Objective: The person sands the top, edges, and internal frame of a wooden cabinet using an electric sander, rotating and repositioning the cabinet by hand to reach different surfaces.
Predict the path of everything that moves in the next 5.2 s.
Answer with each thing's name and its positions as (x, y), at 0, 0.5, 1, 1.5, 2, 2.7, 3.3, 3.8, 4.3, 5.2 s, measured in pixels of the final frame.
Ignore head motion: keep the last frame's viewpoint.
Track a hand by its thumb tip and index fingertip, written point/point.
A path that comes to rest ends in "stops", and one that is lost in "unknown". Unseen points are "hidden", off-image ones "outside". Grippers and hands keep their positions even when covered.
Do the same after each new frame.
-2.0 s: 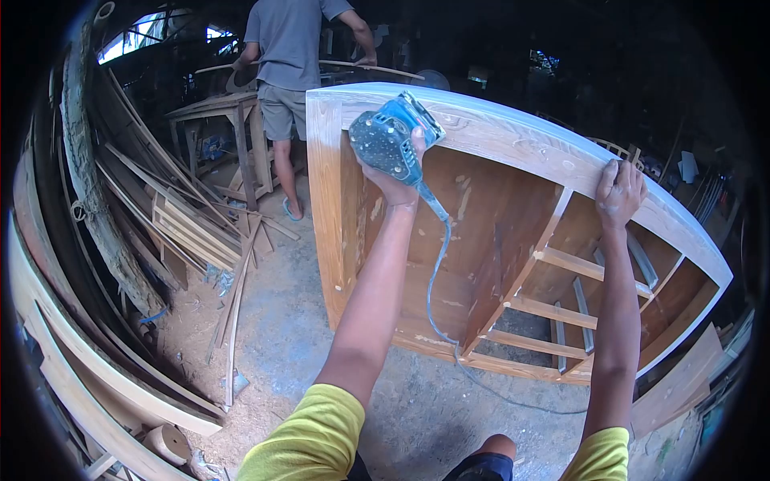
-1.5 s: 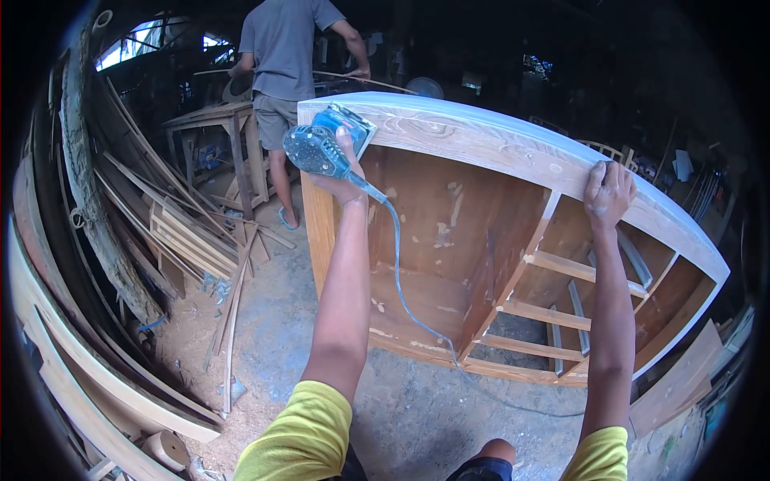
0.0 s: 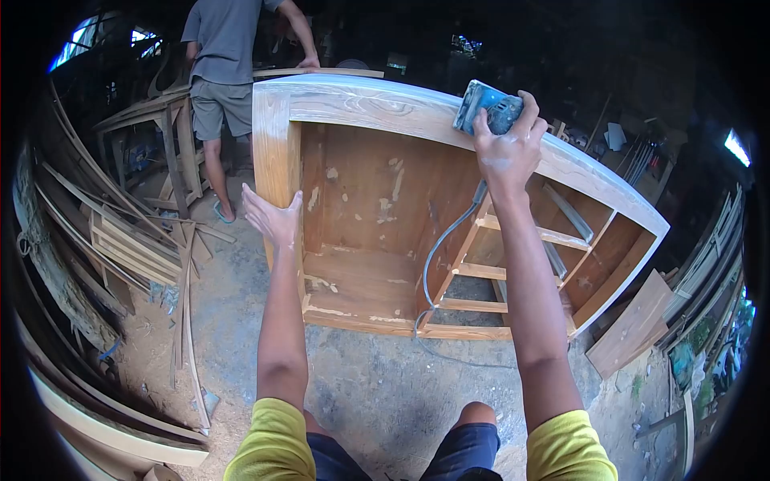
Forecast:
blue electric palm sander: (488, 112) (330, 73) (331, 73) (325, 66) (363, 119) (345, 115) (327, 76) (337, 75) (359, 76) (298, 75)
right hand: (482, 112)/(524, 92) (319, 79)/(353, 41) (318, 84)/(352, 48) (308, 78)/(343, 43) (370, 140)/(355, 100) (367, 141)/(329, 108) (344, 91)/(310, 59) (355, 95)/(322, 62) (380, 99)/(347, 63) (313, 96)/(277, 67)

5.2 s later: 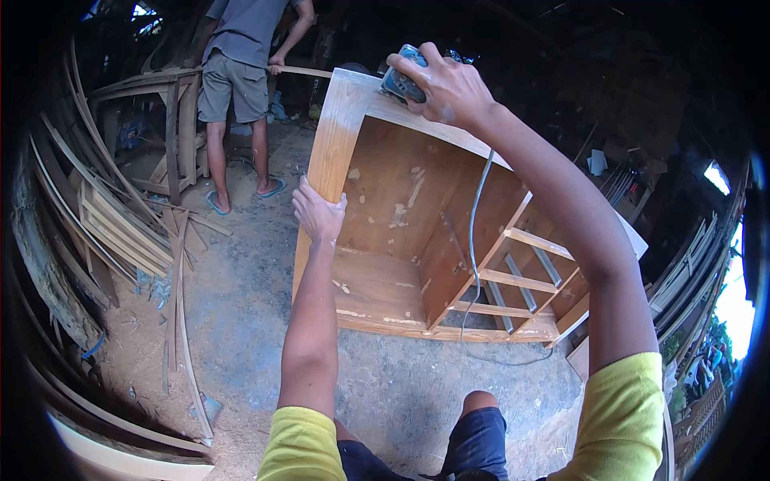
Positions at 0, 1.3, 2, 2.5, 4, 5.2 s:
blue electric palm sander: (407, 75) (385, 98) (390, 94) (536, 147) (596, 199) (604, 201)
right hand: (414, 99)/(391, 60) (364, 121)/(379, 72) (374, 121)/(383, 69) (525, 148)/(558, 131) (593, 198)/(616, 196) (605, 200)/(624, 197)

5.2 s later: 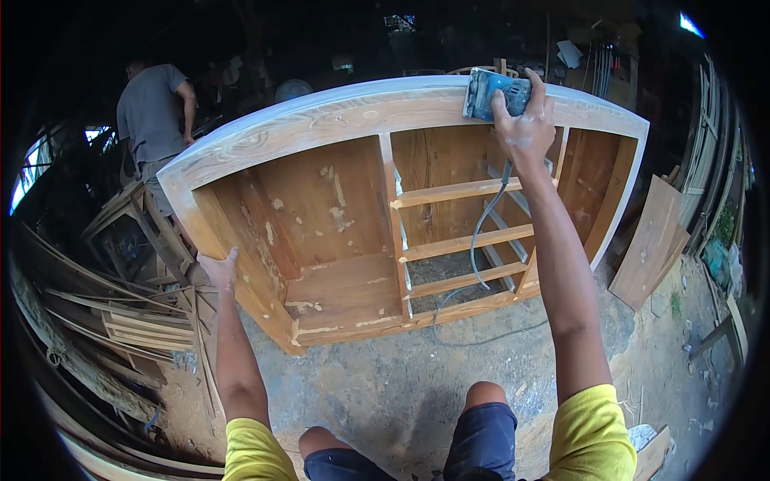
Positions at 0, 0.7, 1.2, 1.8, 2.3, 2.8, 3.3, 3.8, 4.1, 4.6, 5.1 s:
blue electric palm sander: (496, 95) (360, 107) (467, 68) (544, 68) (619, 93) (641, 104) (621, 97) (629, 102) (649, 99) (696, 169) (701, 189)
left hand: (234, 249)/(201, 247) (236, 248)/(203, 246) (236, 253)/(205, 248) (319, 106)/(296, 86) (464, 101)/(440, 88) (541, 102)/(521, 88) (521, 110)/(499, 93) (573, 113)/(547, 100) (608, 115)/(588, 101) (611, 113)/(590, 98) (631, 116)/(613, 105)
right hand: (497, 92)/(530, 70) (351, 124)/(363, 78) (465, 54)/(481, 32) (540, 59)/(543, 46) (614, 84)/(615, 77) (633, 91)/(632, 87) (619, 97)/(610, 84) (629, 98)/(613, 84) (655, 107)/(639, 87) (699, 169)/(693, 162) (703, 188)/(697, 182)

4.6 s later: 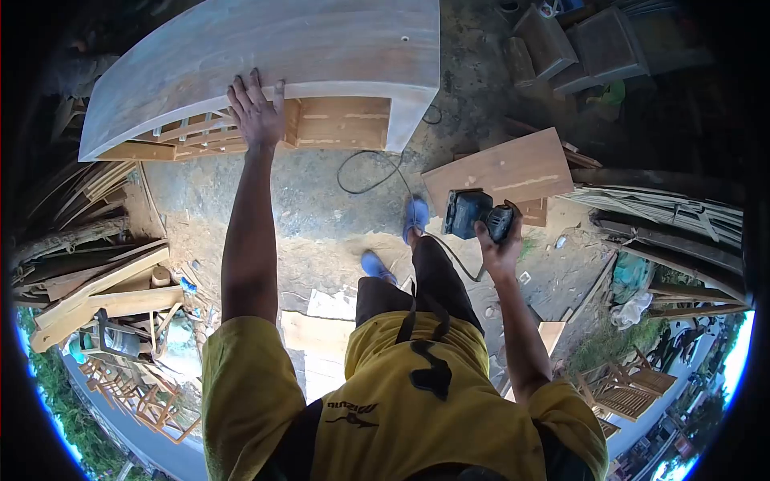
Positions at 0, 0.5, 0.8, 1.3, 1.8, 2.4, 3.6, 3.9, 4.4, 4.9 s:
blue electric palm sander: (479, 216) (473, 235) (473, 150) (457, 99) (455, 24) (465, 44) (463, 61) (463, 43) (464, 56) (457, 30)
left hand: (283, 83)/(251, 68) (375, 69)/(347, 44) (411, 44)/(393, 21) (408, 40)/(394, 20) (414, 38)/(394, 18) stops
right hand: (478, 223)/(504, 203) (475, 240)/(497, 221) (475, 154)/(490, 137) (456, 101)/(466, 86) (462, 20)/(466, 20) (466, 45)/(476, 33) (464, 60)/(474, 48) (466, 42)/(475, 35) (466, 54)/(475, 46) (461, 31)/(470, 28)

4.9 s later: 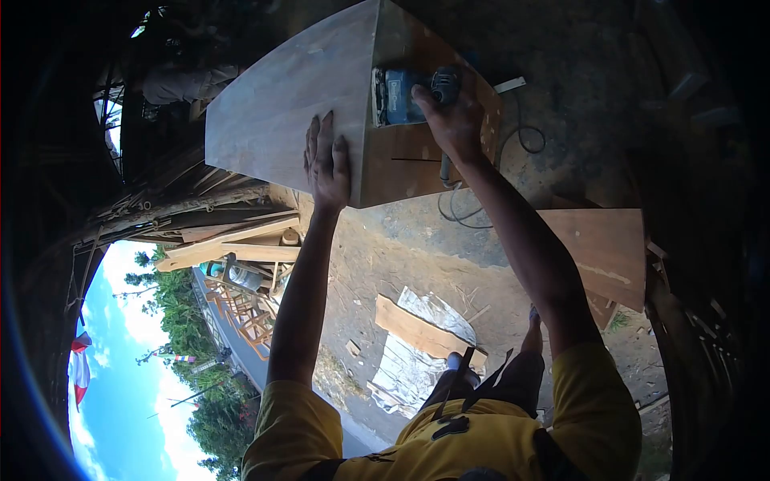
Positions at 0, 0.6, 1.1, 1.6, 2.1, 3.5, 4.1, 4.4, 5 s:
blue electric palm sander: (411, 95) (412, 52) (408, 65) (412, 39) (414, 23) (347, 112) (343, 128) (332, 196) (276, 169)
right hand: (414, 96)/(445, 76) (413, 46)/(442, 31) (410, 55)/(437, 38) (415, 35)/(442, 23) (415, 18)/(444, 10) (359, 118)/(323, 66) (331, 128)/(308, 81) (318, 194)/(300, 148) (259, 171)/(254, 138)

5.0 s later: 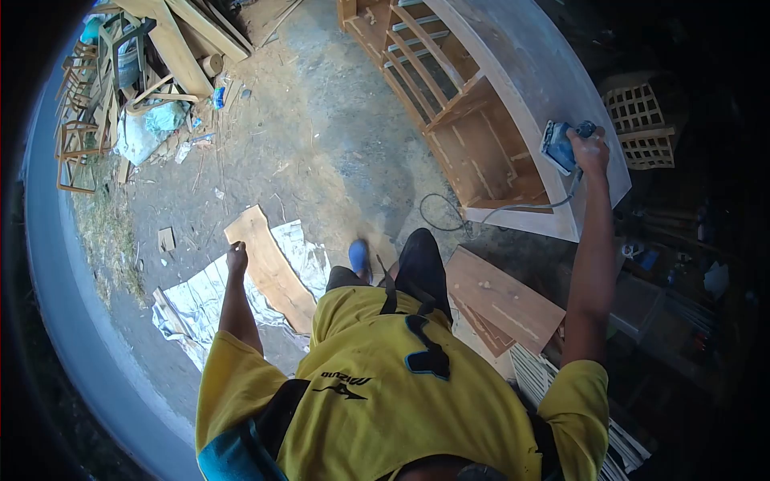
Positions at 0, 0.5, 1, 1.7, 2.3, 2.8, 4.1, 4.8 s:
blue electric palm sander: (565, 144) (505, 27) outside outside outside hidden (473, 2) (549, 91)
left hand: (246, 241)/(242, 241) (312, 217)/(302, 240) (284, 104)/(274, 126) outside outside unknown
right hand: (567, 129)/(594, 131) (504, 17)/(530, 16) outside outside outside/(503, 7) unknown

